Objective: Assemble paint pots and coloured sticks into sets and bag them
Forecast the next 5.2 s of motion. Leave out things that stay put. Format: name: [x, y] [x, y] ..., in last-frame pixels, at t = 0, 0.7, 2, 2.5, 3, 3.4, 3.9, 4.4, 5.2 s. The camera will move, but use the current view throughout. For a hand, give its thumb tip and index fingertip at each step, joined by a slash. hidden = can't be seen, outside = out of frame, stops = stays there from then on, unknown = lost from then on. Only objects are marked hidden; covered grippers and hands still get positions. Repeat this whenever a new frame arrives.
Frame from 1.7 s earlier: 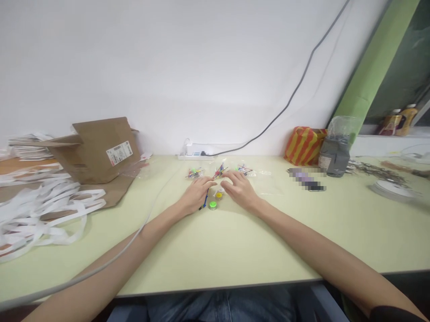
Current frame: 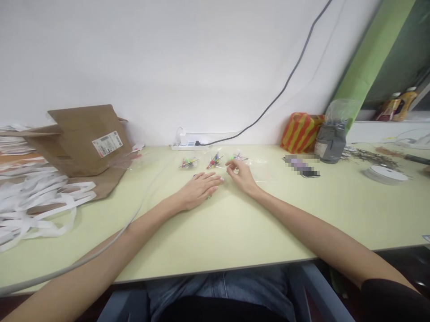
white stick: [224, 166] [224, 166] [221, 165] [218, 175] [219, 177] [220, 179] [221, 179] [225, 169] hidden
left hand: [217, 188]/[226, 181] [218, 191]/[222, 183] [218, 192]/[227, 184] [217, 190]/[226, 185] [211, 181]/[216, 179] [213, 186]/[223, 181] [215, 188]/[222, 183] [205, 176]/[211, 174] [193, 177]/[205, 180]
right hand: [229, 168]/[226, 167] [229, 167]/[226, 168] [224, 171]/[224, 168] [221, 173]/[223, 176] [223, 177]/[225, 175] [221, 180]/[227, 180] [221, 180]/[230, 181] [229, 174]/[229, 175] [215, 179]/[213, 183]

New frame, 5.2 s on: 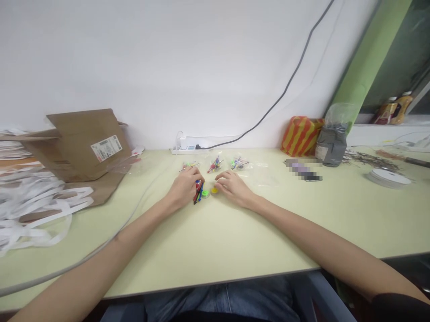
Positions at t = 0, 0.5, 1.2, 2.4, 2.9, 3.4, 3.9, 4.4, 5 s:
yellow paint pot: [214, 191] [227, 191] [227, 191] [227, 191] [227, 191] [227, 191] [242, 180] stops
yellow stick: hidden hidden hidden [224, 184] [225, 187] [225, 189] [227, 182] [231, 177] hidden
left hand: [194, 182]/[206, 185] [191, 184]/[204, 185] [194, 185]/[205, 190] [216, 188]/[218, 194] [219, 196]/[229, 194] [220, 196]/[229, 194] [209, 190]/[211, 188] [217, 197]/[218, 195] [199, 175]/[194, 187]
right hand: [216, 184]/[214, 188] [209, 177]/[203, 184] [217, 181]/[216, 184] [226, 180]/[226, 182] [225, 186]/[226, 181] [225, 188]/[232, 188] [232, 183]/[231, 184] [236, 179]/[231, 175] [208, 187]/[202, 188]

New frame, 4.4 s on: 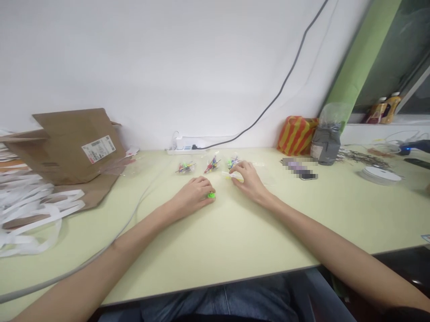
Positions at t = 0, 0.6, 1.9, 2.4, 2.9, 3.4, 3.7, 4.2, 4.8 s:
green stick: hidden hidden [196, 198] [197, 186] [212, 187] [211, 194] stops
left hand: [214, 197]/[215, 196] [196, 176]/[190, 188] [195, 178]/[190, 188] [195, 174]/[193, 183] [210, 186]/[202, 196] [203, 189]/[197, 198] [204, 192]/[195, 199] [205, 194]/[196, 201] [204, 187]/[200, 197]
right hand: [233, 179]/[228, 175] [204, 187]/[198, 188] [199, 191]/[196, 190] [200, 178]/[199, 180] [217, 184]/[217, 186] [214, 192]/[216, 191] [215, 195]/[215, 194] [216, 194]/[213, 197] [211, 198]/[210, 198]

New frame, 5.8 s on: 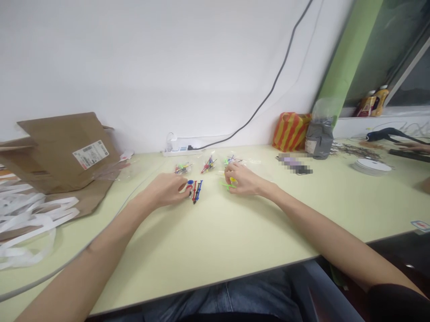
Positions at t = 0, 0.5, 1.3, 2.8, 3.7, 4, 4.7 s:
green paint pot: [217, 185] [227, 182] stops
black paint pot: hidden hidden [212, 205] [212, 205] [212, 205] [212, 205] [222, 196]
black stick: [190, 193] [191, 195] [193, 199] [209, 187] [212, 202] [212, 202] [213, 197]
left hand: [188, 188]/[177, 193] [202, 194]/[193, 199] [199, 190]/[198, 195] [208, 189]/[192, 199] [211, 203]/[192, 211] [213, 205]/[194, 212] [204, 188]/[198, 195]
right hand: [231, 190]/[231, 186] [224, 183]/[220, 181] [226, 178]/[222, 182] [211, 185]/[225, 192] [216, 203]/[233, 203] [219, 203]/[233, 205] [221, 201]/[222, 202]

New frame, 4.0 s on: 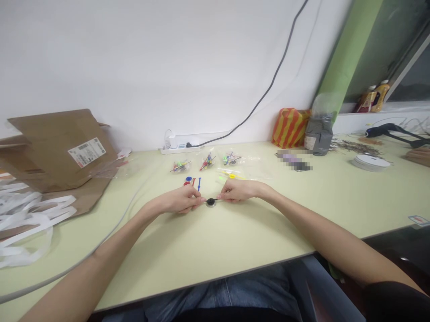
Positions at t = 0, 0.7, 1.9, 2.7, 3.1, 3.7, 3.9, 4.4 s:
black paint pot: [210, 202] [221, 193] [227, 188] [228, 184] [228, 184] hidden hidden hidden
black stick: [210, 199] [211, 194] [223, 185] [222, 180] stops
red paint pot: [187, 183] hidden [186, 184] [208, 194] stops
red stick: [193, 182] [193, 182] [193, 182] [193, 194] [197, 188] [201, 179] [203, 176] [208, 179]
left hand: [211, 202]/[193, 209] [203, 185]/[197, 193] [190, 184]/[189, 188] [201, 182]/[199, 187] [195, 186]/[189, 192] [192, 184]/[187, 190] [200, 182]/[193, 190] [203, 175]/[199, 189]
right hand: [217, 201]/[231, 202] [220, 198]/[221, 200] [222, 191]/[215, 188] [222, 185]/[216, 183] [221, 185]/[215, 185] [224, 178]/[215, 177] [221, 176]/[212, 170] [212, 178]/[222, 188]

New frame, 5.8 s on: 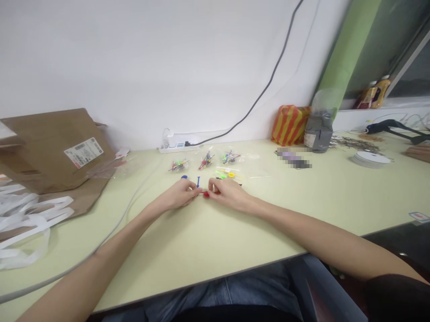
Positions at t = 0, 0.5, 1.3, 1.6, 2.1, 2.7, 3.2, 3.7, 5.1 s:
red paint pot: [206, 194] [214, 191] [226, 186] [226, 185] [226, 185] [226, 185] hidden hidden hidden
red stick: [204, 191] [205, 187] [219, 185] stops
blue paint pot: [184, 177] [187, 178] [190, 178] [211, 195] stops
blue stick: [198, 183] [198, 183] [198, 183] [198, 185] [199, 187] [199, 184] [202, 182] [205, 181] [210, 194]
left hand: [207, 193]/[194, 200] [205, 180]/[196, 194] [193, 181]/[189, 182] [211, 194]/[207, 194] [198, 185]/[197, 189] [202, 182]/[201, 184] [202, 174]/[204, 187] [202, 179]/[196, 189] [207, 193]/[198, 200]
right hand: [209, 193]/[214, 195] [206, 191]/[211, 191] [223, 188]/[223, 187] [227, 184]/[226, 186] [223, 182]/[222, 185] [216, 183]/[210, 178] [212, 183]/[214, 189] [213, 177]/[227, 185] [216, 193]/[226, 202]

